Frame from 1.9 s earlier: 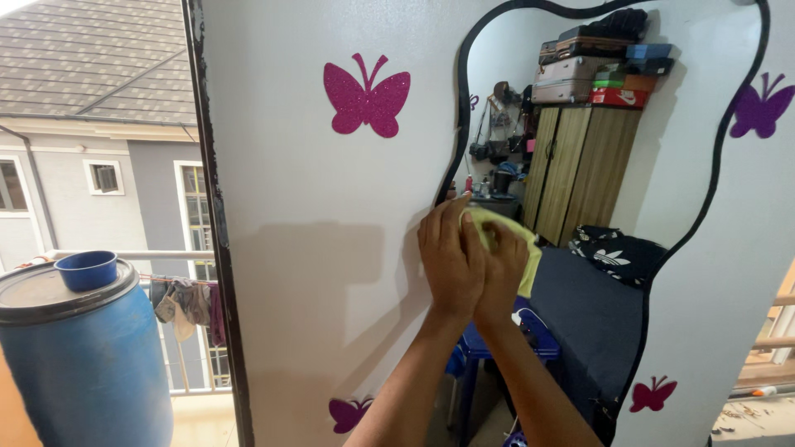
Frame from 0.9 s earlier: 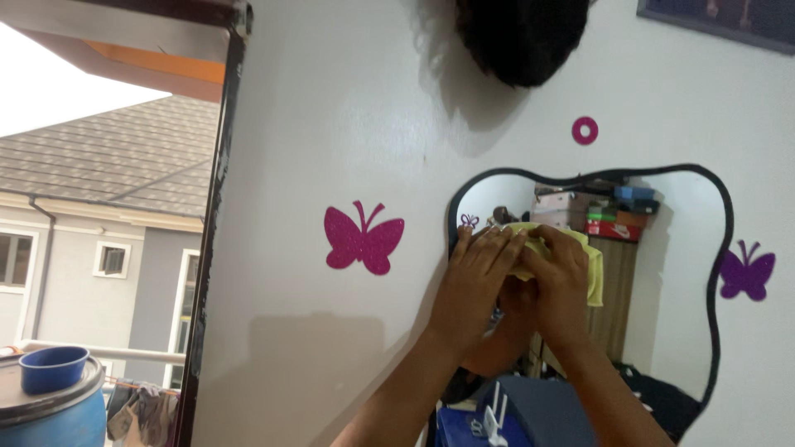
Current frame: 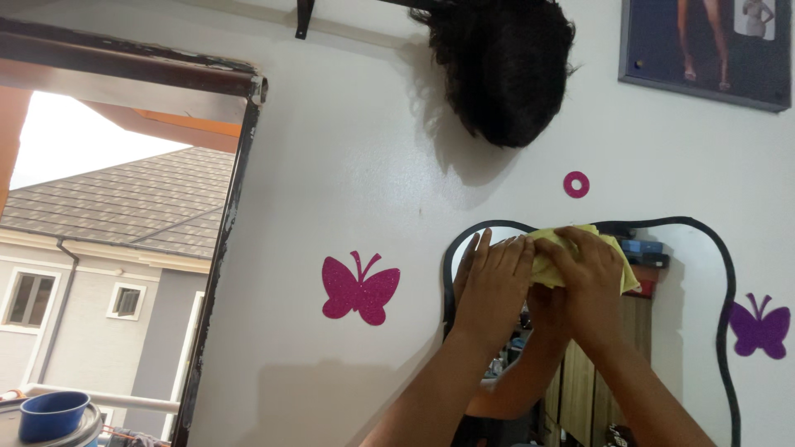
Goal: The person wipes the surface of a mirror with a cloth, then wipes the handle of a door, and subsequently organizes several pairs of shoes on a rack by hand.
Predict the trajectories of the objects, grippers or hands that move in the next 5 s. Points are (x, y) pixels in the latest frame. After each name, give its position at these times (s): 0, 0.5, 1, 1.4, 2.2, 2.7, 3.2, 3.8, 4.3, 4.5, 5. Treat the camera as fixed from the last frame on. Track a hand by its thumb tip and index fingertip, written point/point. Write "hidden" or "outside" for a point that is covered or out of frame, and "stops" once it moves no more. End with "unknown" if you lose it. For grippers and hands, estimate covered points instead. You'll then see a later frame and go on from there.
yellow cleaning cloth: (574, 256) (573, 276) (537, 258) (508, 296) (575, 298) (617, 251) (664, 254) (690, 293) (646, 343) (639, 341) (574, 318)
left hand: (515, 275)/(527, 237) (543, 277)/(560, 242) (512, 270)/(520, 242) (473, 316)/(475, 276) (519, 327)/(527, 284) (561, 273)/(563, 241) (617, 271)/(614, 246) (643, 326)/(649, 284) (622, 351)/(628, 325) (612, 354)/(620, 318) (575, 362)/(550, 300)
right hand: (550, 270)/(541, 241) (558, 291)/(573, 253) (511, 280)/(534, 247) (489, 327)/(489, 282) (551, 331)/(539, 288) (595, 280)/(577, 237) (654, 277)/(636, 244) (683, 322)/(677, 286) (626, 378)/(650, 341) (618, 374)/(633, 340) (583, 358)/(585, 307)

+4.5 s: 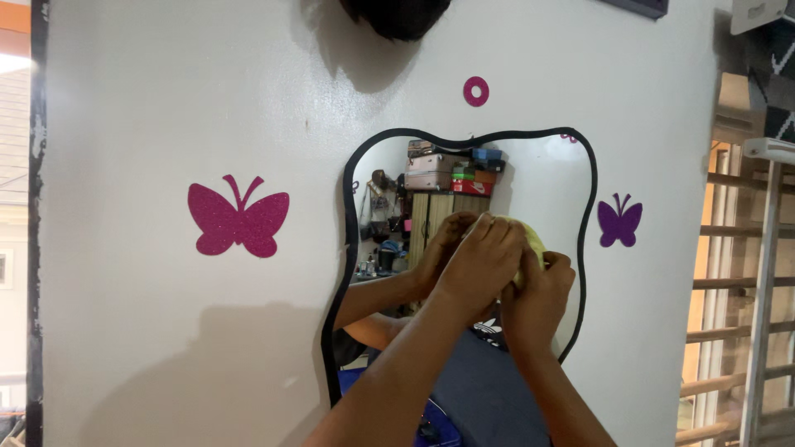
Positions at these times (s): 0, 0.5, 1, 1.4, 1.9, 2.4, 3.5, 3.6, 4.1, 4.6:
yellow cleaning cloth: (528, 246) (471, 230) (447, 267) (450, 265) (450, 295) (442, 375) outside outside outside outside
left hand: (506, 260)/(513, 227) (469, 271)/(447, 214) (387, 254)/(369, 203) (377, 253)/(366, 207) (383, 278)/(380, 235) (391, 349)/(397, 315) outside outside outside outside
right hand: (510, 277)/(523, 245) (480, 267)/(482, 219) (436, 299)/(446, 251) (457, 297)/(457, 249) (456, 327)/(448, 278) (435, 415)/(422, 355) outside outside outside outside

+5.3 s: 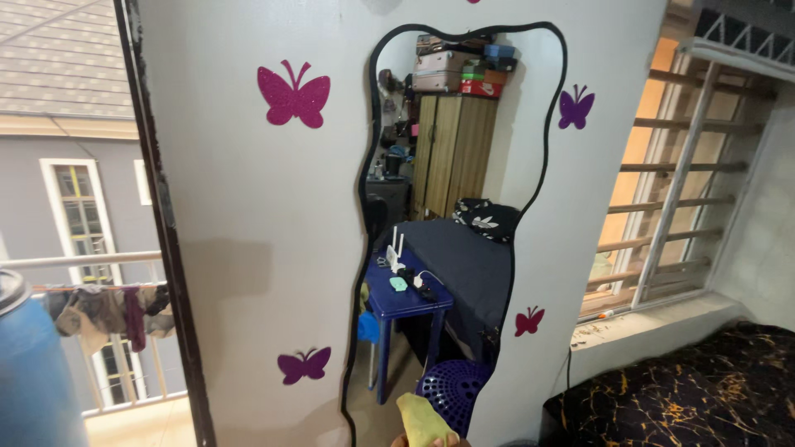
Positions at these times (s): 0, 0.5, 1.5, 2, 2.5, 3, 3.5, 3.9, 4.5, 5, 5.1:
yellow cleaning cloth: (425, 425) (414, 445) outside outside outside outside outside outside outside outside outside
left hand: (423, 430)/(406, 412) outside/(410, 440) outside outside outside outside outside outside outside outside outside
right hand: (440, 421)/(448, 406) outside/(447, 433) outside outside outside outside outside outside outside outside outside

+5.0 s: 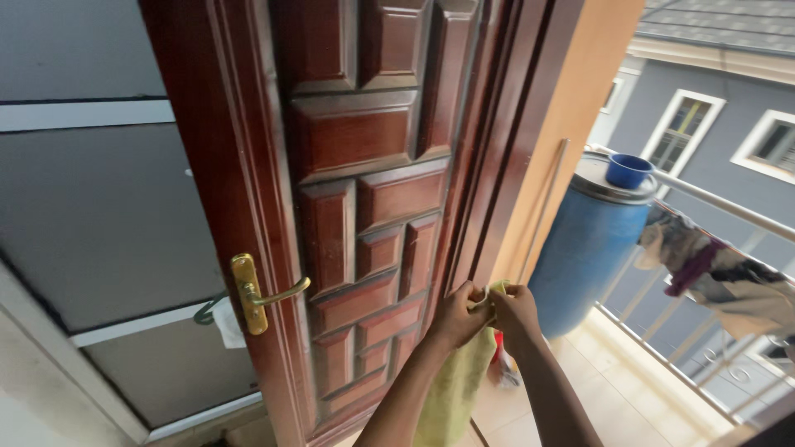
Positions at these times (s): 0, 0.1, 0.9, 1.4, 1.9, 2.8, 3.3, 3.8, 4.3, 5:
yellow cleaning cloth: (460, 372) (457, 350) (434, 316) (388, 335) (320, 260) (295, 266) (300, 297) (309, 341) (297, 318) (295, 298)
left hand: (496, 309)/(480, 296) (497, 312)/(477, 292) (423, 295)/(414, 290) (370, 278)/(366, 269) (294, 222)/(284, 216) (247, 248)/(235, 239) (257, 285)/(253, 276) (282, 297)/(275, 274) (271, 304)/(272, 289) (261, 328)/(253, 290)
right hand: (489, 290)/(485, 294) (490, 285)/(489, 282) (473, 274)/(458, 271) (415, 292)/(414, 296) (339, 233)/(342, 228) (303, 234)/(312, 243) (304, 272)/(312, 261) (287, 284)/(295, 291) (284, 296)/(282, 284) (270, 333)/(269, 283)

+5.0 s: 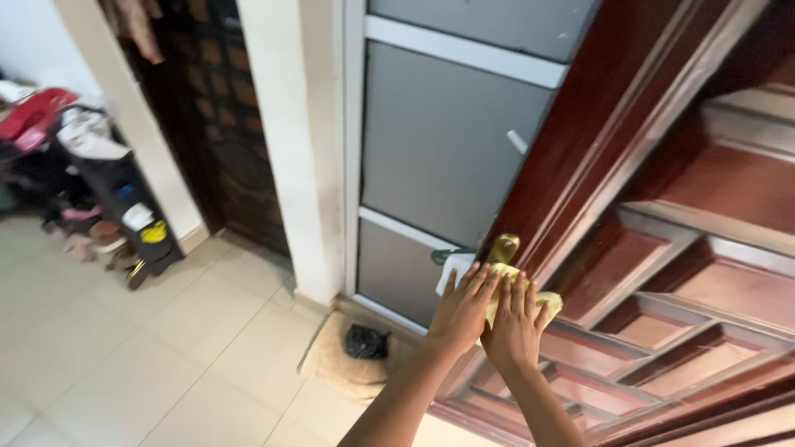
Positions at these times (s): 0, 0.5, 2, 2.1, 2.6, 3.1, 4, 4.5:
left hand: (477, 308)/(493, 271) (450, 308)/(451, 277) (359, 270)/(361, 243) (358, 268)/(361, 243) (359, 272)/(362, 250) (364, 288)/(363, 270) (363, 329)/(356, 314) (364, 327)/(351, 325)
right hand: (481, 317)/(510, 274) (450, 326)/(462, 275) (355, 300)/(374, 260) (360, 297)/(375, 258) (361, 299)/(374, 265) (351, 315)/(371, 279) (364, 352)/(368, 337) (372, 348)/(384, 331)

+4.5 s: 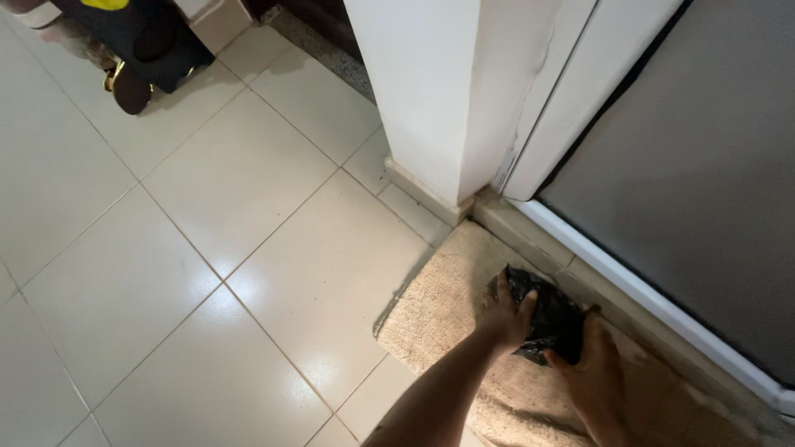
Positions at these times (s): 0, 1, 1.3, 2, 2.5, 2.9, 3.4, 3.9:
crumpled black plastic bag: (547, 319) (536, 351) (536, 334) (565, 409) outside hidden hidden hidden
left hand: (535, 295)/(497, 271) (523, 325)/(521, 327) (550, 332)/(535, 329) (572, 320)/(531, 330) unknown
right hand: (546, 354)/(587, 317) (560, 341)/(544, 344) (545, 342)/(520, 339) (650, 386)/(606, 342) unknown

